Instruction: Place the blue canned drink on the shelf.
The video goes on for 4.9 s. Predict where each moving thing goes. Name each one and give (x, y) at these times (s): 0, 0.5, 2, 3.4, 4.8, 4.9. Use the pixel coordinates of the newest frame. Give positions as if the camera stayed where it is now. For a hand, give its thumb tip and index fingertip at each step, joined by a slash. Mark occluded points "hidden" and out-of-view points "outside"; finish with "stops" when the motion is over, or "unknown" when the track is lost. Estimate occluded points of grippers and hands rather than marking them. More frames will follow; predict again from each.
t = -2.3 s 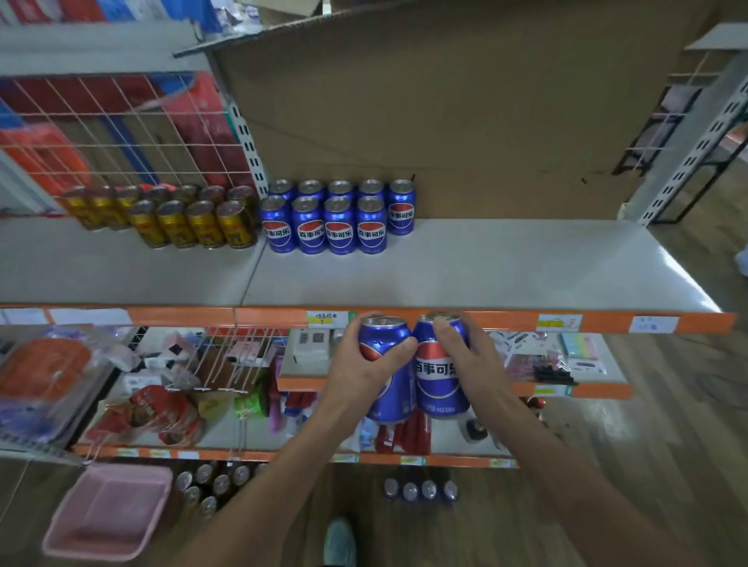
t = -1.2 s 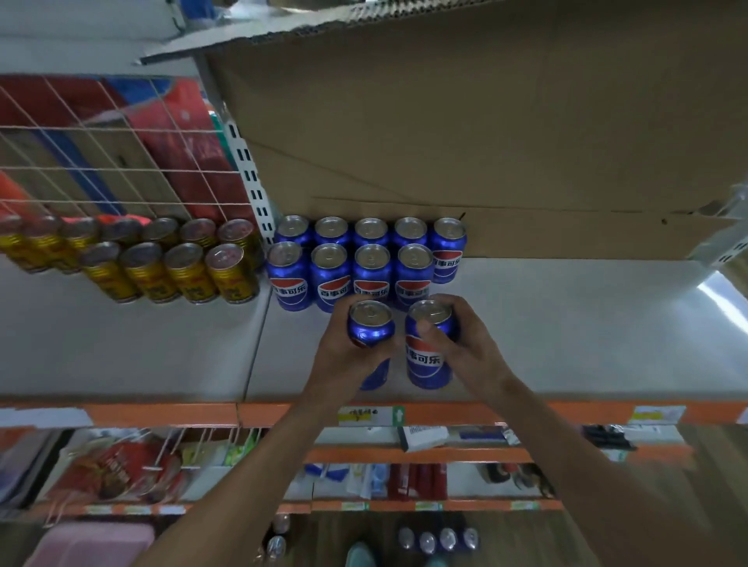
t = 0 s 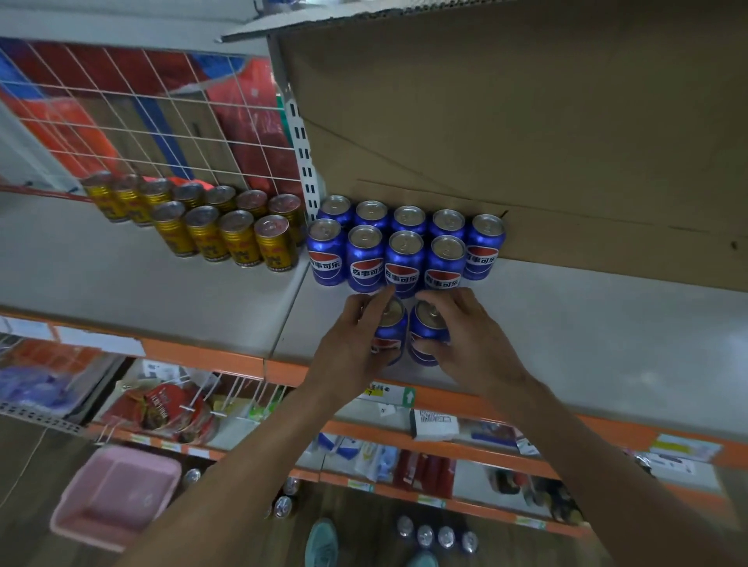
blue Pepsi can: (388, 332) (330, 299) (317, 279) stops
blue Pepsi can: (427, 332) (363, 306) (354, 288) stops
left hand: (394, 353)/(389, 287) (333, 325)/(331, 261) (320, 307)/(322, 253) (357, 416)/(367, 363) outside/(405, 530) (398, 565)/(404, 528)
right hand: (420, 344)/(421, 294) (365, 318)/(364, 269) (361, 311)/(364, 262) (405, 412)/(422, 355) outside/(430, 542) outside/(430, 540)

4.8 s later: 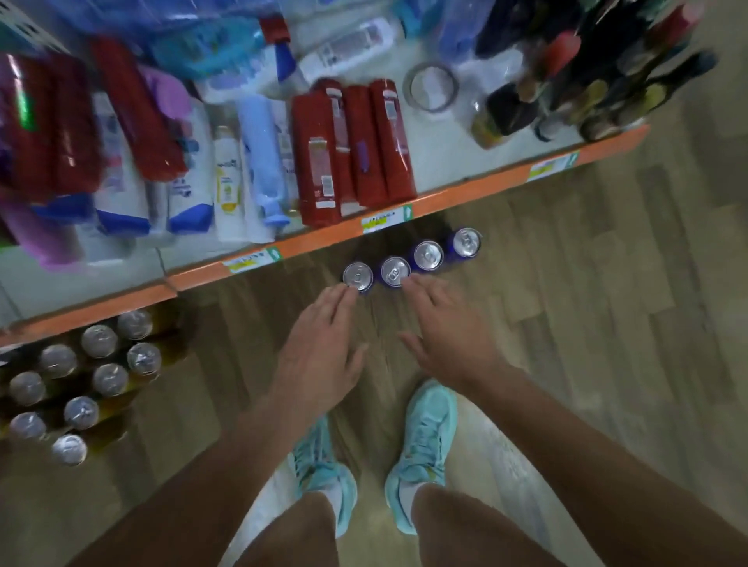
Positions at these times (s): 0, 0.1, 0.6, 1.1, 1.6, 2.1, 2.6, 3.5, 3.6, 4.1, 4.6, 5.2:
blue Pepsi can: (358, 278) (358, 278) (361, 279) (354, 278) (345, 303) (350, 305) (357, 321) hidden hidden hidden hidden hidden
blue Pepsi can: (394, 272) (394, 272) (389, 273) (390, 268) (388, 288) (396, 296) (407, 317) hidden hidden hidden hidden hidden
left hand: (367, 344)/(350, 283) (365, 335)/(351, 280) (369, 301)/(359, 256) (367, 297)/(352, 258) (355, 291)/(350, 267) (359, 280)/(357, 269) (374, 294)/(366, 288) unknown
right hand: (400, 333)/(406, 275) (400, 325)/(405, 272) (389, 292)/(388, 244) (380, 294)/(389, 253) (376, 285)/(376, 257) (388, 269)/(376, 268) (396, 287)/(390, 291) unknown

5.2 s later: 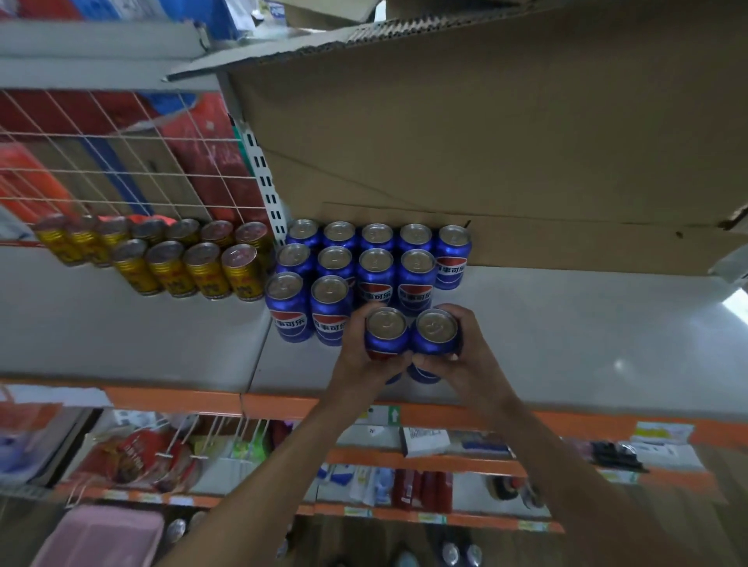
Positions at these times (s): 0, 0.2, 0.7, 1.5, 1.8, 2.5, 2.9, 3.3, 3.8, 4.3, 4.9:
blue Pepsi can: (387, 340) (385, 339) (392, 347) (384, 317) (383, 316) (383, 315) (376, 313) stops
blue Pepsi can: (432, 344) (431, 342) (427, 347) (416, 315) stops
left hand: (414, 354)/(386, 313) (413, 359)/(383, 309) (385, 370)/(391, 312) (369, 335)/(379, 283) (370, 336)/(381, 282) (377, 341)/(376, 280) (382, 400)/(383, 341) (414, 502)/(424, 461) outside outside outside/(457, 538)
right hand: (412, 360)/(435, 318) (408, 362)/(429, 310) (436, 374)/(435, 312) (429, 343)/(424, 285) (426, 347)/(423, 285) (424, 349)/(426, 283) (432, 393)/(449, 321) (457, 533)/(472, 470) outside outside outside/(489, 548)

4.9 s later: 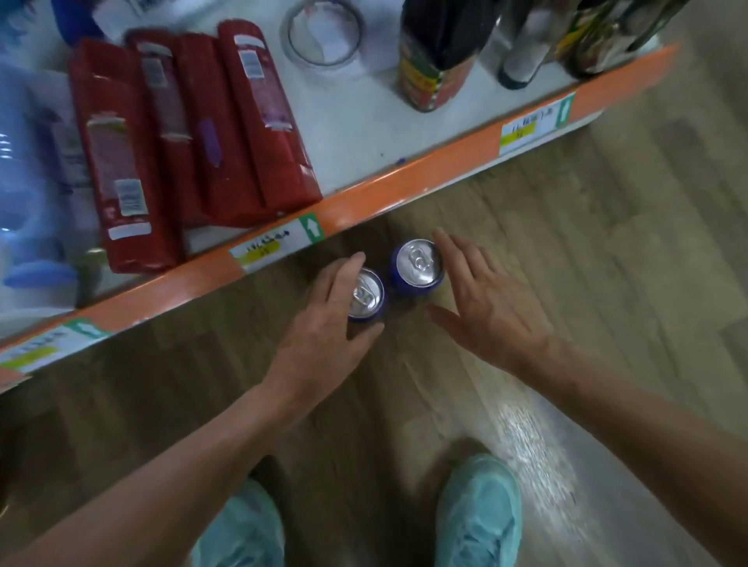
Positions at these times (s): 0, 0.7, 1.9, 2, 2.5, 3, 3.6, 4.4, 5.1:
blue Pepsi can: (363, 296) (355, 302) (325, 349) (317, 349) hidden hidden hidden hidden hidden
blue Pepsi can: (416, 267) (412, 279) (415, 354) (432, 362) hidden hidden hidden hidden hidden
left hand: (382, 327)/(362, 253) (382, 330)/(360, 266) (349, 301)/(352, 304) (343, 285)/(351, 299) unknown
right hand: (427, 308)/(445, 231) (395, 304)/(418, 246) (413, 310)/(396, 310) (434, 308)/(406, 315) unknown

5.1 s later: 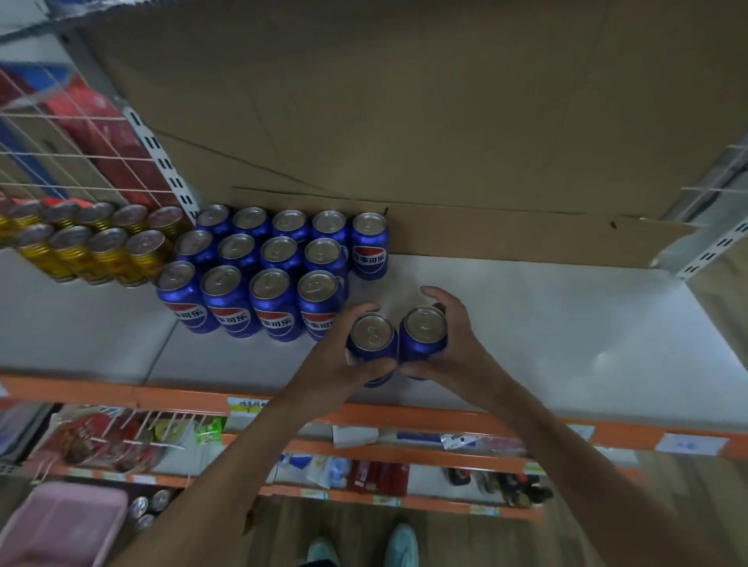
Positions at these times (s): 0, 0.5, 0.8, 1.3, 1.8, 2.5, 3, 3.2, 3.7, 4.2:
blue Pepsi can: (372, 346) (377, 344) (376, 345) (380, 336) (380, 320) (375, 308) (371, 305) (366, 306) stops
blue Pepsi can: (422, 340) (422, 338) (421, 336) (406, 307) (383, 266) (368, 260) stops
left hand: (391, 366)/(379, 314) (392, 369)/(373, 299) (393, 373)/(375, 302) (373, 365)/(369, 297) (362, 349)/(367, 285) (360, 334)/(359, 277) (369, 330)/(351, 272) (356, 328)/(336, 270) (344, 319)/(328, 270) (335, 318)/(322, 266)
right hand: (401, 372)/(422, 292) (412, 366)/(429, 300) (424, 370)/(425, 297) (405, 339)/(412, 280) (394, 299)/(385, 237) (381, 291)/(371, 240) (390, 304)/(393, 243) (370, 336)/(375, 264) (353, 325)/(373, 288) (350, 323)/(363, 282)

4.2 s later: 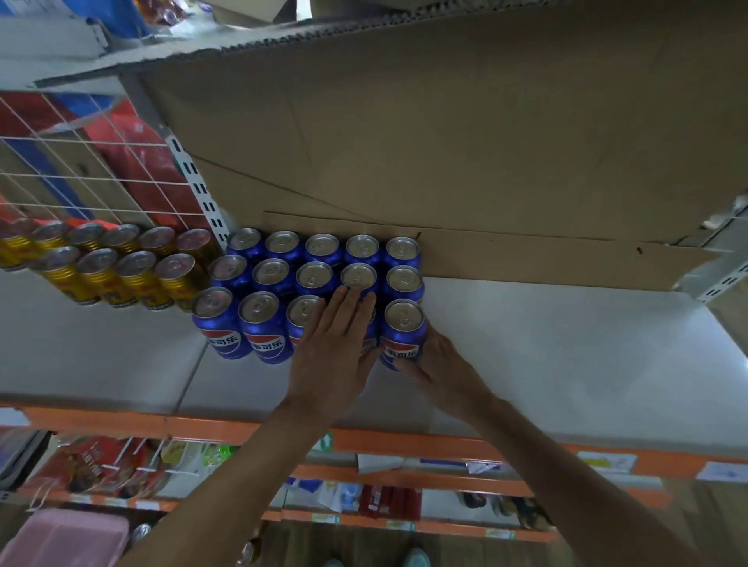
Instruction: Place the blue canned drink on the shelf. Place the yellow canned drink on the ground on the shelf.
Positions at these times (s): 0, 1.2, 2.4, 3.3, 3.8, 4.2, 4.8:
left hand: (374, 346)/(362, 294) (328, 423)/(318, 365) outside outside outside outside outside
right hand: (390, 351)/(399, 308) (402, 412)/(412, 357) outside outside outside outside/(200, 566) outside/(202, 563)

